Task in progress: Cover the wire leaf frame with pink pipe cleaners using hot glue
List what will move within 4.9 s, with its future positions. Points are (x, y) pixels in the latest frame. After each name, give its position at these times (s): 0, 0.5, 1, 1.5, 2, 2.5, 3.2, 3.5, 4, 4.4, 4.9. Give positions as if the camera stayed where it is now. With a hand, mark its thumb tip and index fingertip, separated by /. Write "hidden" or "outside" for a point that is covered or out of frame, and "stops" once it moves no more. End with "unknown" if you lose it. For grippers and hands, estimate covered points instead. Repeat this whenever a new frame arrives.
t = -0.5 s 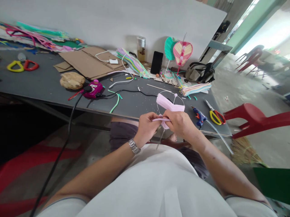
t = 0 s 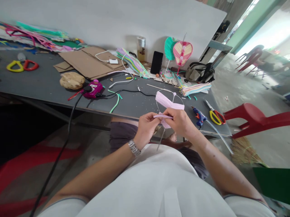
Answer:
wire leaf frame with pink pipe cleaners: (168, 107) (169, 108) (172, 113) (172, 112) (172, 111) (172, 111) (170, 110) stops
pink pipe cleaner: (163, 116) (168, 114) (168, 122) (171, 119) (169, 118) (169, 118) (166, 126) (167, 124) (171, 119) (167, 122) (169, 120)
left hand: (164, 117)/(161, 120) (164, 118)/(160, 121) (165, 120)/(162, 121) (164, 119)/(162, 122) (165, 118)/(164, 121) (167, 118)/(164, 123) (167, 122)/(163, 125) (167, 120)/(163, 124) (168, 118)/(166, 121) (167, 119)/(165, 122) (165, 118)/(163, 122)
right hand: (163, 118)/(162, 119) (172, 116)/(171, 119) (170, 124)/(168, 126) (169, 122)/(168, 124) (166, 119)/(164, 121) (167, 119)/(165, 121) (165, 120)/(165, 123) (166, 120)/(164, 122) (168, 120)/(164, 119) (166, 121)/(163, 120) (165, 120)/(164, 118)

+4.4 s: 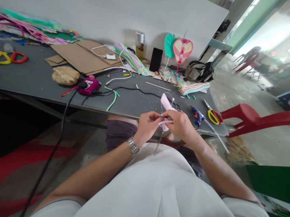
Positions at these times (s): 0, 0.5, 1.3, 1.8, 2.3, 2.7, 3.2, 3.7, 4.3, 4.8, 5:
wire leaf frame with pink pipe cleaners: (168, 108) (169, 108) (171, 109) (172, 108) (172, 108) (173, 108) (172, 108) (173, 107) (173, 105) (180, 111) (183, 113)
pink pipe cleaner: (166, 122) (168, 119) (186, 119) (189, 117) (192, 125) (192, 125) (192, 126) (178, 125) (188, 126) (192, 131) (195, 131)
left hand: (166, 118)/(164, 121) (164, 118)/(162, 121) (164, 119)/(162, 122) (167, 118)/(164, 122) (165, 117)/(162, 121) (165, 117)/(162, 121) (164, 117)/(161, 120) (163, 115)/(162, 118) (162, 112)/(160, 114) (170, 117)/(167, 119) (171, 118)/(169, 120)
right hand: (165, 120)/(161, 119) (163, 119)/(162, 117) (167, 124)/(165, 124) (165, 124)/(164, 125) (168, 126)/(164, 128) (170, 124)/(166, 127) (168, 125)/(164, 128) (170, 120)/(171, 120) (175, 126)/(170, 123) (173, 123)/(172, 123) (174, 122)/(174, 124)

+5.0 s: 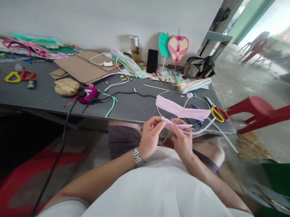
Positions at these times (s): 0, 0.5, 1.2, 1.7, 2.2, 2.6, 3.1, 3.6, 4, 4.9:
pink pipe cleaner: (194, 133) (194, 132) (195, 133) (195, 133) (198, 135) (195, 134) (195, 134) (196, 134) (198, 135) (199, 136)

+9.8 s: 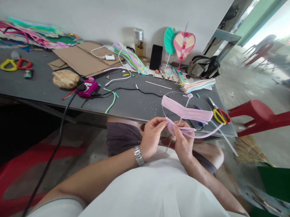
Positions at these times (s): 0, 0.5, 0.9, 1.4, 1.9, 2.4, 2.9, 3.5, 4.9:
wire leaf frame with pink pipe cleaners: (183, 116) (182, 117) (183, 117) (183, 116) (181, 115) (178, 112) (159, 128) (153, 117) (151, 116)
pink pipe cleaner: (199, 137) (199, 139) (202, 139) (199, 135) (196, 133) (194, 132) (205, 153) (176, 134) (171, 130)
left hand: (169, 121)/(168, 123) (169, 121)/(165, 121) (169, 120)/(168, 122) (172, 121)/(169, 122) (172, 121)/(168, 124) (167, 120)/(163, 123) (158, 106)/(160, 110) (155, 106)/(155, 106) (152, 105)/(152, 106)
right hand: (173, 125)/(175, 128) (172, 126)/(174, 130) (173, 125)/(174, 129) (173, 124)/(174, 128) (173, 124)/(174, 128) (173, 126)/(173, 127) (176, 118)/(170, 116) (166, 110)/(163, 112) (165, 113)/(158, 111)

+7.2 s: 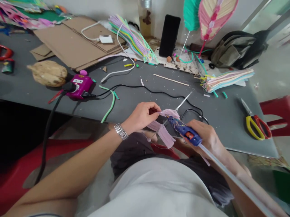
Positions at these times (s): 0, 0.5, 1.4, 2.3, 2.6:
pink pipe cleaner: (205, 159) hidden hidden (198, 155) (199, 155)
blue hot glue gun: (186, 132) (176, 129) stops
right hand: (182, 136)/(184, 134) (177, 132)/(178, 129) (178, 129)/(178, 127) (181, 126)/(181, 129) (181, 125)/(181, 128)

